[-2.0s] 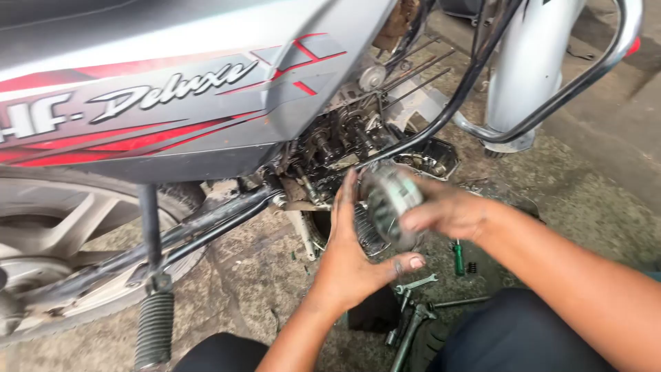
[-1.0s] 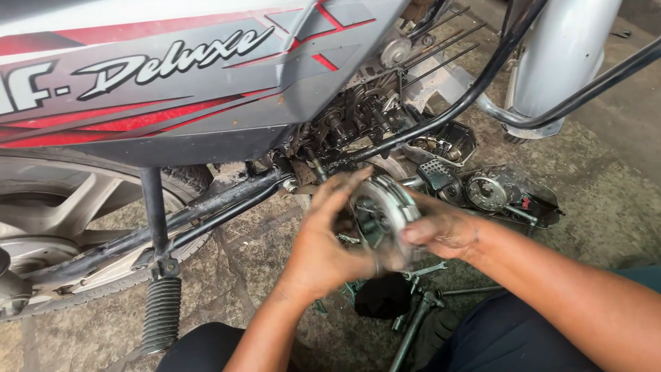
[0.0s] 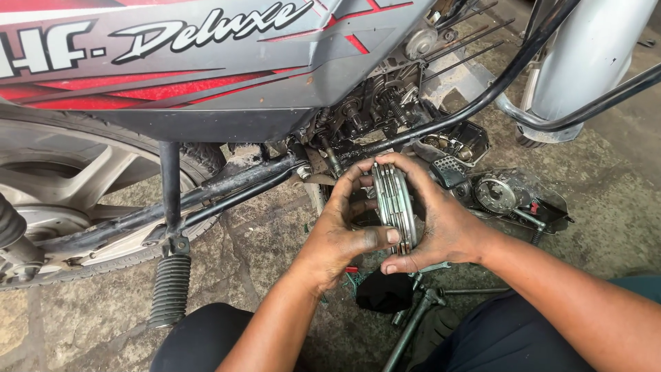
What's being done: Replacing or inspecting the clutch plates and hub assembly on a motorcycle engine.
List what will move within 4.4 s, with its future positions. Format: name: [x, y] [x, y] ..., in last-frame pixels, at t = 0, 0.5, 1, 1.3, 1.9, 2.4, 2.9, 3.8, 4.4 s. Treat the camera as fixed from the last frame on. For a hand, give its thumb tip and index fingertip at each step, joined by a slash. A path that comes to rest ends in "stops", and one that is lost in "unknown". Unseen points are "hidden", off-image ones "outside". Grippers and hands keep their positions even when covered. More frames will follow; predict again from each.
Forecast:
splined metal clutch hub: [391, 207] [395, 211] [380, 194] [374, 190] [378, 201] [375, 198] [395, 197] [477, 149] [507, 139]
silver four-post pressure plate: [406, 206] [411, 210] [380, 194] [364, 192] [358, 204] [356, 200] [365, 202] [356, 193] [381, 210]
left hand: [395, 239]/[371, 164] [402, 239]/[365, 165] [305, 186]/[374, 173] [329, 180]/[357, 163] [355, 192]/[356, 152] [362, 187]/[351, 148] [376, 202]/[357, 148] [317, 167]/[334, 161] [362, 175]/[368, 182]
right hand: [390, 272]/[382, 158] [397, 278]/[383, 161] [414, 166]/[382, 139] [378, 225]/[378, 144] [387, 257]/[360, 153] [387, 251]/[366, 146] [400, 260]/[378, 148] [561, 151]/[454, 93] [604, 117]/[478, 93]

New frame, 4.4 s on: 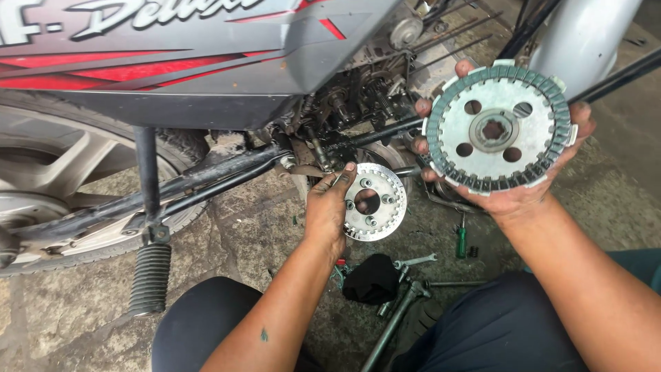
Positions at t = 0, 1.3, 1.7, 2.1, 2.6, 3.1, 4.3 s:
splined metal clutch hub: [495, 129] [488, 136] [487, 138] [465, 143] [410, 186] [400, 188] [402, 187]
left hand: [351, 165]/[358, 173] [343, 184]/[347, 173] [347, 179]/[347, 171] [356, 177]/[343, 173] [446, 246]/[402, 129] [429, 249]/[391, 135] [392, 229]/[388, 134]
right hand: [592, 107]/[467, 81] [571, 119]/[458, 88] [571, 120]/[458, 98] [533, 124]/[440, 102] [437, 179]/[398, 164] [420, 171]/[387, 163] [421, 187]/[386, 149]

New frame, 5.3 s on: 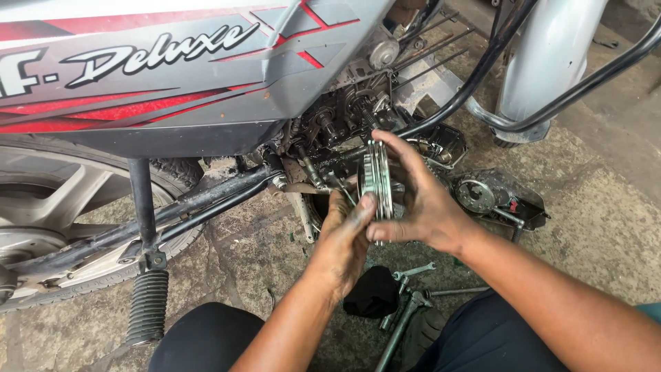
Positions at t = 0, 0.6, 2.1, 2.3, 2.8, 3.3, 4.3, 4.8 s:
splined metal clutch hub: [377, 191] [366, 205] [355, 231] [358, 233] [351, 231] [368, 212] [422, 180] [429, 188]
tabbed clutch friction ring: hidden hidden hidden hidden hidden [329, 215] [381, 239] [357, 224]
left hand: [366, 201]/[343, 186] [363, 229]/[357, 181] [350, 199]/[346, 182] [346, 199]/[356, 190] [338, 196]/[326, 179] [303, 184]/[326, 170] [341, 217]/[359, 215] [351, 218]/[352, 203]
right hand: [376, 235]/[380, 133] [377, 270]/[364, 152] [366, 288]/[352, 184] [364, 288]/[352, 186] [369, 274]/[348, 185] [373, 267]/[354, 170] [461, 144]/[437, 138] [463, 148]/[438, 146]

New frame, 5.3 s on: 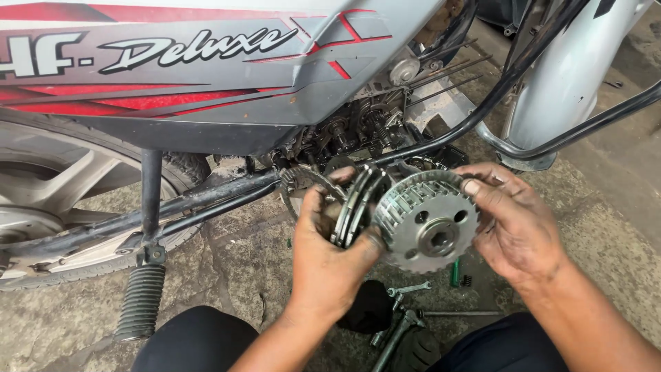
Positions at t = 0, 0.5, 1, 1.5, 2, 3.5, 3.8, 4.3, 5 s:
splined metal clutch hub: [429, 222] [396, 235] [392, 236] [437, 235] [452, 256] hidden hidden hidden hidden
tabbed clutch friction ring: [362, 207] [340, 202] [335, 205] [337, 233] [316, 297] [386, 285] [388, 274] [385, 273] [427, 261]
left hand: [376, 238]/[351, 177] [339, 225]/[322, 185] [332, 219]/[310, 185] [323, 225]/[302, 192] [300, 311]/[302, 244] [320, 251]/[359, 258] [315, 244]/[352, 241] [346, 258]/[338, 235] [320, 266]/[300, 240]
right hand: [475, 184]/[462, 179] [451, 219]/[436, 188] [451, 228]/[441, 197] [492, 220]/[480, 180] [457, 257]/[460, 246] [404, 270]/[389, 238] [410, 257]/[397, 228] [406, 250]/[395, 227] [449, 223]/[435, 208]

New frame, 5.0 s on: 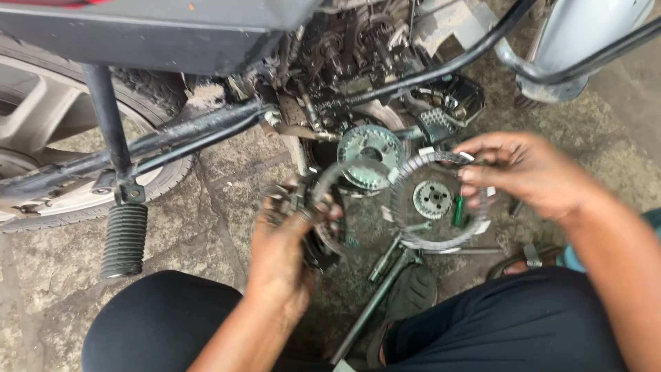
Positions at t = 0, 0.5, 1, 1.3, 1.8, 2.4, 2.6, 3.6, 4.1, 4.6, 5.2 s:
tabbed clutch friction ring: [441, 200] [438, 235] [252, 140] stops
tabbed clutch friction ring: [313, 222] [305, 214] [333, 227] [343, 224] [365, 232] [406, 250] [327, 298] stops
tabbed clutch friction ring: hidden hidden hidden hidden hidden hidden hidden [339, 190] [371, 225] [454, 257] [439, 311]
thin steel clutch rings: [351, 205] [340, 194] [377, 217] [434, 151] [392, 196] [425, 223] [412, 217] [404, 208] [411, 199] [487, 184] [466, 215]
left hand: [319, 208]/[299, 181] [307, 198]/[296, 184] [341, 203]/[329, 189] [324, 197]/[321, 189] [339, 197]/[348, 192] [313, 191]/[320, 185] [312, 195]/[328, 191] [325, 204]/[325, 194] [327, 199]/[339, 209] [298, 188]/[322, 178] [258, 167]/[278, 166]
right hand: [467, 167]/[452, 151] [433, 221]/[433, 209] [414, 204]/[397, 197] [464, 153]/[455, 158] [402, 213]/[405, 202] [419, 238]/[426, 236] [407, 228]/[411, 225] [432, 198]/[428, 195] [421, 223]/[417, 209] [520, 231]/[513, 204] [480, 269]/[467, 241]

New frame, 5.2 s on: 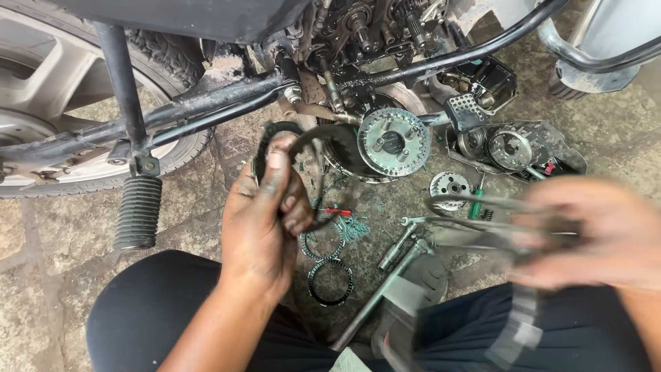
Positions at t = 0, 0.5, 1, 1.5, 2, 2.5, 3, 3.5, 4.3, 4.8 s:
tabbed clutch friction ring: [460, 315] [324, 242] stops
tabbed clutch friction ring: [281, 165] [292, 160] [366, 164] [392, 193] [354, 218] [366, 212] [376, 207] stops
thin steel clutch rings: [496, 215] [426, 210] [418, 164] [462, 121] [510, 126] [434, 210] [449, 206] [520, 163] hidden hidden
left hand: [276, 152]/[297, 152] [293, 140]/[308, 149] [343, 128]/[372, 130] [369, 154]/[410, 181] [388, 237]/[378, 220] [404, 199]/[425, 214] [419, 235]/[439, 219] [397, 223]/[399, 196] [362, 236]/[365, 234] [408, 222]/[412, 211]
right hand: [508, 274]/[495, 243] [428, 211]/[424, 214] [457, 153]/[446, 145] [460, 153]/[461, 127] [515, 137]/[512, 125] [449, 233]/[430, 206] [499, 193]/[490, 157] [542, 153]/[543, 157] [437, 218]/[450, 180] [478, 185]/[476, 148]

